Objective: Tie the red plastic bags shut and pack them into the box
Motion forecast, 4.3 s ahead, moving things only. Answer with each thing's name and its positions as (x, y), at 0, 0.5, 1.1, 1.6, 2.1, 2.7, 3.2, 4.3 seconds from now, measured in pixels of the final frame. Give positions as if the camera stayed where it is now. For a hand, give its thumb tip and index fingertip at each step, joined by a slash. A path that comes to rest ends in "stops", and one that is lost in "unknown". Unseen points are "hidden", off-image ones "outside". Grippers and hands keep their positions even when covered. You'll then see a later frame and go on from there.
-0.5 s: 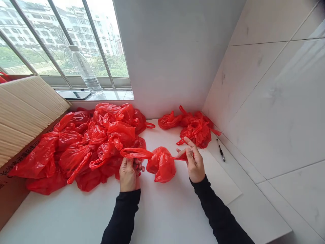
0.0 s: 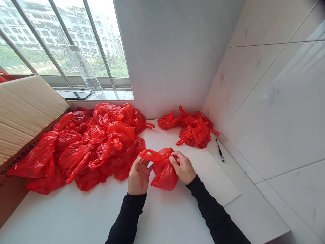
left hand: (141, 156)/(148, 155) (160, 163)/(162, 163) (167, 167)/(165, 158) (159, 161)/(158, 155) (157, 159)/(158, 159) (164, 165)/(163, 162) (157, 160)/(159, 159) (166, 169)/(165, 158)
right hand: (170, 158)/(169, 158) (187, 150)/(175, 155) (174, 155)/(173, 156) (176, 153)/(174, 153) (171, 160)/(169, 157) (174, 156)/(173, 155) (170, 160)/(169, 157) (176, 155)/(177, 154)

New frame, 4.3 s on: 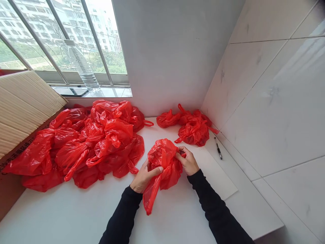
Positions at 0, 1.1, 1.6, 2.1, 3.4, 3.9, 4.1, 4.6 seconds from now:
red plastic bag: (164, 163) (157, 159) (159, 161) (157, 158) (156, 155) (154, 153) (155, 153) (155, 156)
left hand: (164, 166)/(163, 155) (156, 161)/(154, 156) (159, 162)/(154, 152) unknown
right hand: (174, 152)/(175, 152) (172, 153)/(171, 148) (172, 153)/(173, 153) (171, 155)/(172, 149) (172, 152)/(173, 147) (166, 158)/(169, 149) (169, 155)/(169, 152) (175, 150)/(172, 153)

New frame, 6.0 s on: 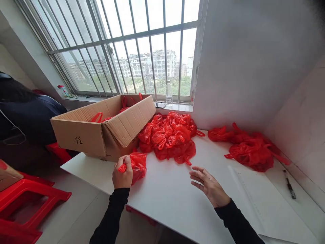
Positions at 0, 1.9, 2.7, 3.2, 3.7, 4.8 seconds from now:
red plastic bag: (136, 167) (146, 150) stops
red plastic bag: (219, 134) (209, 151) (214, 182) (205, 181) (202, 181) (197, 194)
right hand: (199, 171)/(193, 169) (221, 148)/(222, 154) (237, 169)/(235, 183) (234, 165)/(234, 179) (234, 163)/(232, 175) (205, 167)/(202, 169)

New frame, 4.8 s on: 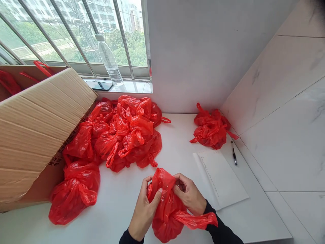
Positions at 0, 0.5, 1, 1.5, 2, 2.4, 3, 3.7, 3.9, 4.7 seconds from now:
red plastic bag: (166, 205) (166, 209) (154, 193) (154, 195) (154, 211) (155, 220) (163, 211) (159, 205) (158, 199) (122, 203)
left hand: (162, 187)/(160, 179) (168, 197)/(166, 180) (145, 191)/(136, 175) (129, 198)/(134, 210) (129, 201)/(141, 192) (143, 208)/(152, 204) (155, 203)/(153, 188) (141, 190)/(150, 182) (143, 190)/(151, 181) (114, 199)/(116, 192)
right hand: (171, 185)/(168, 184) (169, 188)/(167, 186) (197, 174)/(182, 173) (180, 176)/(175, 184) (164, 205)/(164, 192) (161, 221)/(162, 224) (175, 195)/(169, 182) (179, 196)/(173, 179) (170, 205)/(167, 184) (160, 214)/(153, 200)

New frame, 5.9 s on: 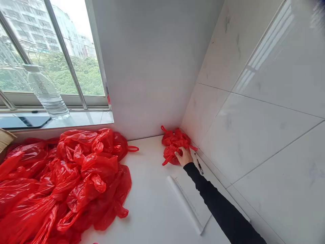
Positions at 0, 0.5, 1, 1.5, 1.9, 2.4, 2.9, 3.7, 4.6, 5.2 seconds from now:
red plastic bag: (174, 153) (173, 172) (155, 232) (152, 240) (153, 237) (155, 237) outside outside outside outside
right hand: (176, 152)/(179, 149) (180, 168)/(181, 167) (162, 232)/(162, 224) (162, 203)/(164, 212) (170, 193)/(169, 193) unknown

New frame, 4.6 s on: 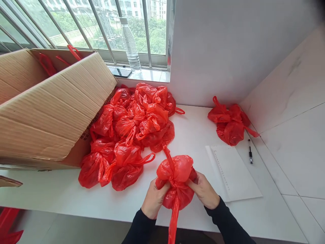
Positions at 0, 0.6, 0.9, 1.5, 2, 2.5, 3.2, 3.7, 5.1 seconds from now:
red plastic bag: (176, 181) (176, 182) (178, 182) (177, 175) (175, 173) (178, 172) (173, 179) (177, 180) (180, 182)
left hand: (173, 180)/(174, 182) (176, 182)/(173, 184) (180, 182)/(178, 183) (175, 186)/(175, 179) (175, 178)/(176, 172) (174, 175)/(175, 169) (169, 172)/(172, 168) (175, 177)/(176, 168) (176, 173)/(177, 169)
right hand: (184, 179)/(179, 173) (182, 180)/(177, 172) (183, 174)/(182, 176) (189, 171)/(184, 167) (187, 174)/(181, 170) (188, 172)/(183, 167) (183, 185)/(178, 180) (187, 175)/(184, 170) (189, 173)/(186, 166)

